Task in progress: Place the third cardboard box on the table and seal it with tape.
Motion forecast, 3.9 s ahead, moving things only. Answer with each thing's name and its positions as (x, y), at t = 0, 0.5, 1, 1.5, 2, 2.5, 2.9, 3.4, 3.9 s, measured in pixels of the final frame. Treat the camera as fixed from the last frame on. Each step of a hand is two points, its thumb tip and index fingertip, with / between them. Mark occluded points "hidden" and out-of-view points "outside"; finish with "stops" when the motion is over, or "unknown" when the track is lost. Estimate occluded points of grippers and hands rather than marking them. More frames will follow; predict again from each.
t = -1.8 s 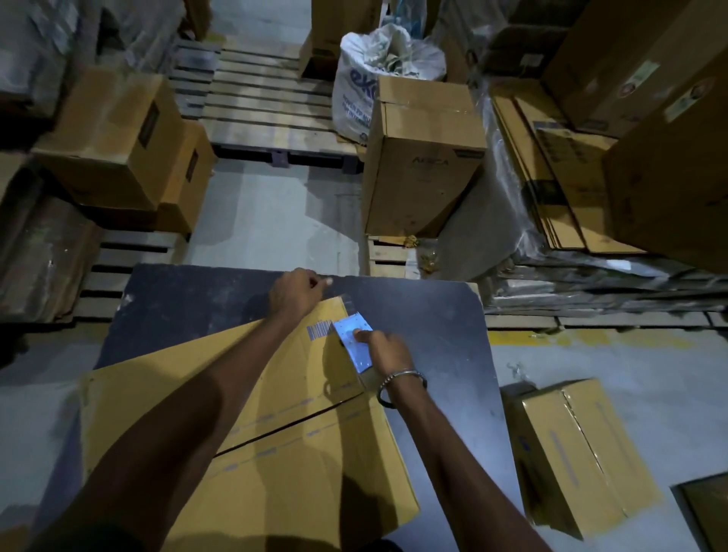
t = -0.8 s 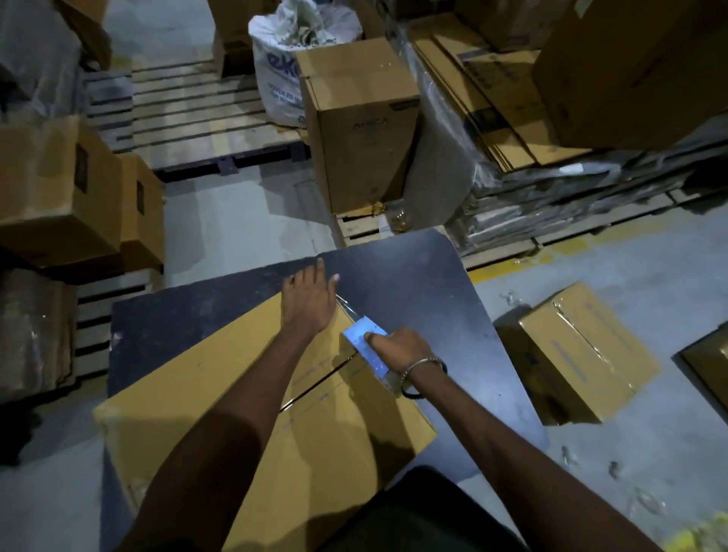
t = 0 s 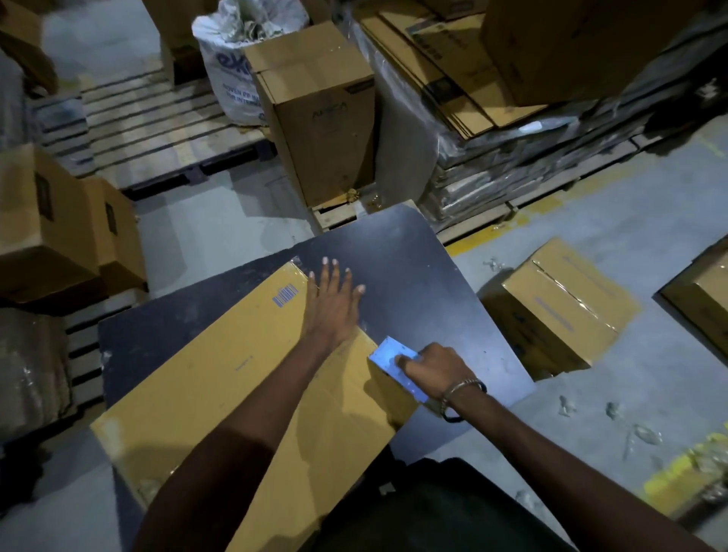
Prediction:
yellow-brown cardboard box with barcode: (256, 407) (258, 411) (258, 410) (264, 404) (266, 406) (277, 407) (274, 410) (285, 405) (274, 414)
blue tape dispenser: (399, 368) (423, 390) (444, 410) (471, 436) (450, 423) (485, 374) (473, 371) stops
left hand: (361, 293)/(347, 270) (396, 320)/(380, 293) (424, 333)/(396, 312) (418, 330)/(392, 315) (415, 326)/(390, 308) (412, 360)/(388, 332) (427, 392)/(384, 353) (418, 402)/(380, 358) (371, 395)/(340, 373)
right hand: (397, 356)/(416, 377) (419, 378)/(441, 402) (440, 397)/(461, 419) (467, 422)/(483, 439) (449, 414)/(468, 440) (477, 383)/(490, 395) (466, 380)/(473, 381) (439, 403)/(432, 383) (407, 359)/(391, 369)

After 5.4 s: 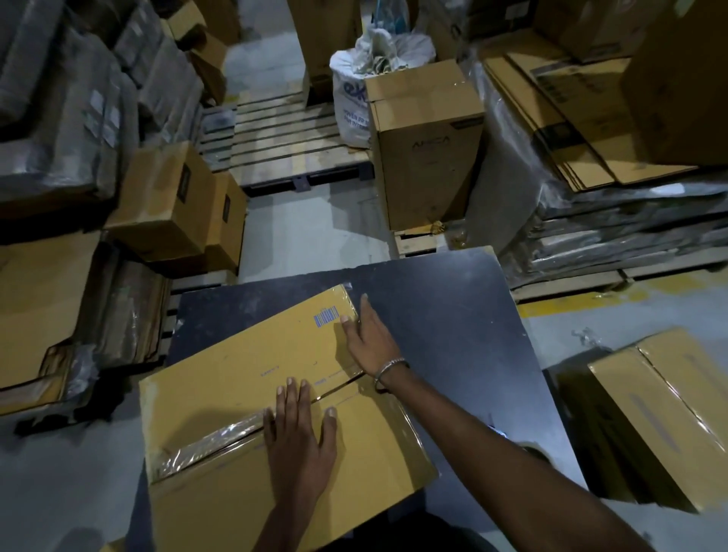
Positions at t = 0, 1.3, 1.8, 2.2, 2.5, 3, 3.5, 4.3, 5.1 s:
yellow-brown cardboard box with barcode: (279, 419) (280, 425) (280, 421) (279, 419) (277, 423) (275, 422) (288, 387) (346, 341) (342, 344)
blue tape dispenser: (518, 446) (518, 446) (518, 446) (518, 446) (518, 446) (518, 446) (518, 446) (506, 450) (477, 403)
left hand: (328, 413)/(304, 386) (339, 393)/(323, 364) (342, 394)/(323, 365) (342, 393)/(324, 365) (337, 392)/(319, 365) (336, 391)/(316, 364) (354, 355)/(332, 329) (312, 399)/(280, 382) (307, 403)/(293, 381)
right hand: (343, 318)/(366, 298) (356, 271)/(353, 295) (392, 336)/(375, 370) (390, 320)/(385, 340) (354, 307)/(357, 304) (345, 316)/(354, 311) (388, 340)/(405, 338) (498, 444)/(508, 478) (467, 432)/(484, 416)

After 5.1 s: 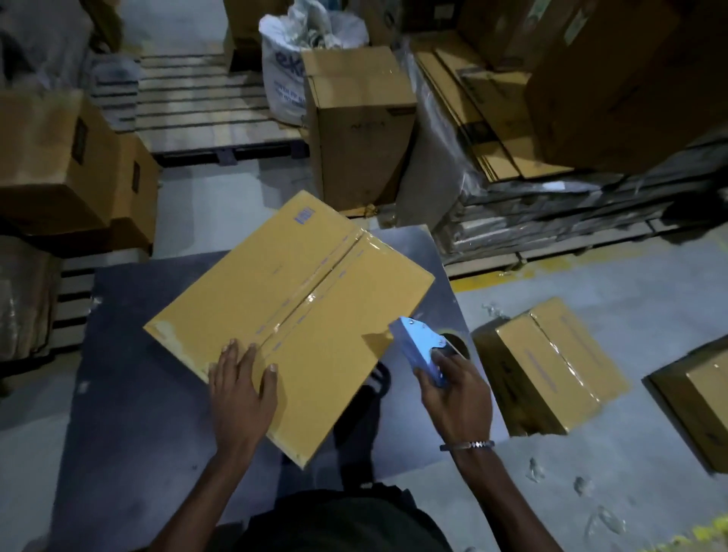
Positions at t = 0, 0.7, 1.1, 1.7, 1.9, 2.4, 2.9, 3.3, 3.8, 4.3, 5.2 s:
blue tape dispenser: (428, 348) (45, 369) (33, 355) (25, 354) (25, 353) (28, 352) (33, 351) (32, 355) (86, 381) (92, 384) (141, 414)
left hand: (269, 366)/(250, 347) (114, 317)/(149, 323) (137, 316)/(157, 319) (165, 325)/(145, 316) (139, 308)/(111, 300) (151, 320)/(132, 308) (147, 311)/(149, 315) (148, 308)/(157, 313) (150, 309)/(155, 314) (197, 296)/(186, 292) (240, 318)/(227, 283)
right hand: (419, 374)/(432, 359) (168, 360)/(172, 353) (178, 353)/(181, 348) (164, 348)/(199, 365) (165, 348)/(191, 362) (171, 348)/(192, 358) (169, 340)/(194, 353) (148, 357)/(187, 363) (185, 379)/(219, 387) (183, 376)/(217, 388) (214, 402)/(251, 418)

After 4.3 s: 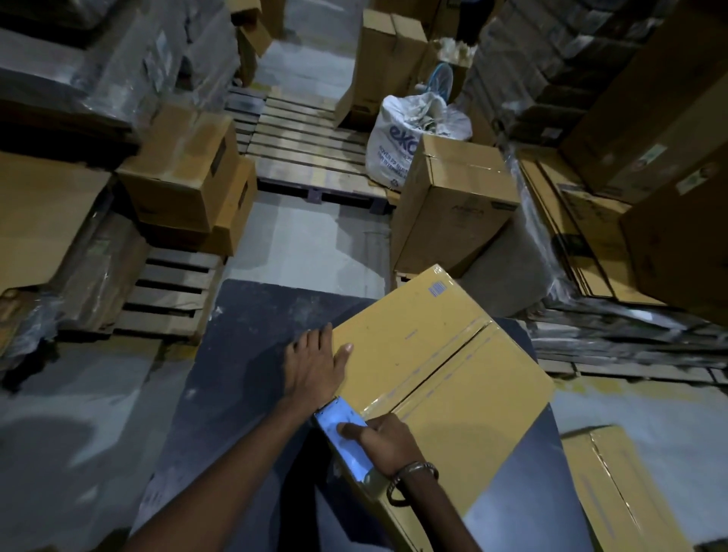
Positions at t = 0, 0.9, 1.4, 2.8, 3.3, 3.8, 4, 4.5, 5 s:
blue tape dispenser: (349, 438) (367, 480) (382, 500) outside outside outside outside outside (506, 546)
left hand: (348, 344)/(325, 334) (382, 379)/(371, 338) (392, 415)/(400, 377) (427, 479)/(431, 426) (428, 483)/(433, 427) stops
right hand: (337, 428)/(374, 453) (363, 467)/(407, 500) (377, 489)/(427, 520) outside outside outside outside outside outside

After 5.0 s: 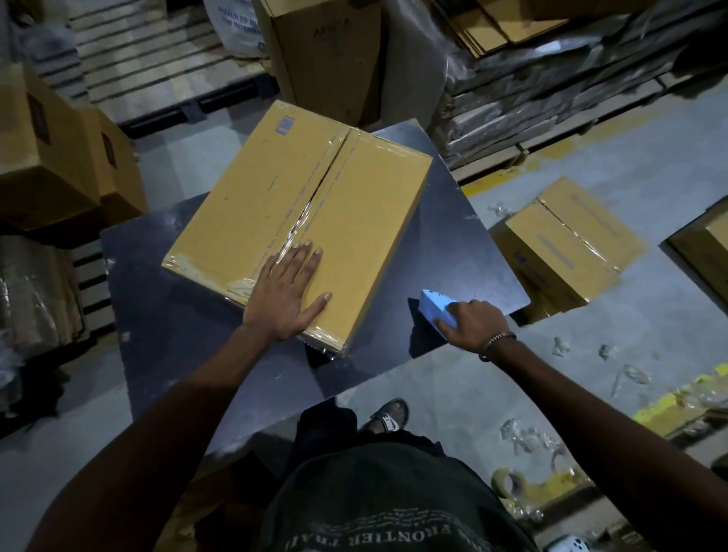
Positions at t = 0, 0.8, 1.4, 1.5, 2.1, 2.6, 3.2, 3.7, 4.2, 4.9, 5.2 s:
yellow-brown cardboard box with barcode: (301, 222) (303, 226) (305, 224) (305, 222) (299, 219) (289, 216) (286, 214) stops
blue tape dispenser: (442, 312) (459, 298) (470, 296) stops
left hand: (324, 292)/(315, 249) (319, 296)/(310, 259) (315, 338)/(309, 292) (314, 337)/(309, 292) (313, 334)/(311, 295) (277, 316)/(297, 291) (250, 303)/(258, 267) (229, 291)/(224, 249) (188, 262)/(157, 240) (168, 241)/(196, 257) (189, 235)/(185, 242)
right hand: (437, 318)/(455, 317) (445, 295)/(454, 294) (335, 348)/(339, 294) (334, 348)/(338, 293) (324, 342)/(345, 293) (292, 326)/(333, 287) (264, 317)/(331, 284) (247, 303)/(316, 276) (253, 310)/(317, 278) (254, 308)/(318, 277) (260, 302)/(315, 272)

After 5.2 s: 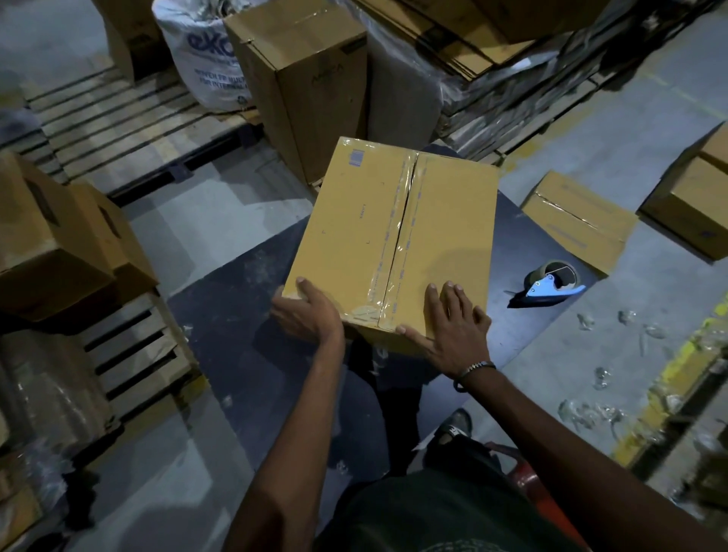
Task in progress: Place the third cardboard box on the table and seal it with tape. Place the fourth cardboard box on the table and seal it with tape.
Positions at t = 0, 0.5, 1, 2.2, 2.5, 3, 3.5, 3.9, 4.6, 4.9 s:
yellow-brown cardboard box with barcode: (396, 241) (398, 237) (401, 237) (427, 227) (437, 198) (611, 132) (710, 106) (648, 155) (651, 157) (678, 136)
left hand: (300, 279)/(288, 288) (311, 280)/(279, 293) (341, 294)/(299, 304) (380, 297)/(350, 337) (370, 257)/(353, 271) (526, 137)/(493, 137) (653, 84)/(635, 71) (598, 145)/(581, 139) (590, 170)/(579, 157) (608, 133)/(601, 129)
right hand: (403, 327)/(433, 288) (391, 315)/(397, 284) (392, 235)/(403, 205) (424, 153)/(438, 170) (458, 144)/(464, 142) (696, 105)/(694, 121) outside (683, 179)/(679, 194) (654, 194)/(658, 197) (625, 150)/(621, 153)

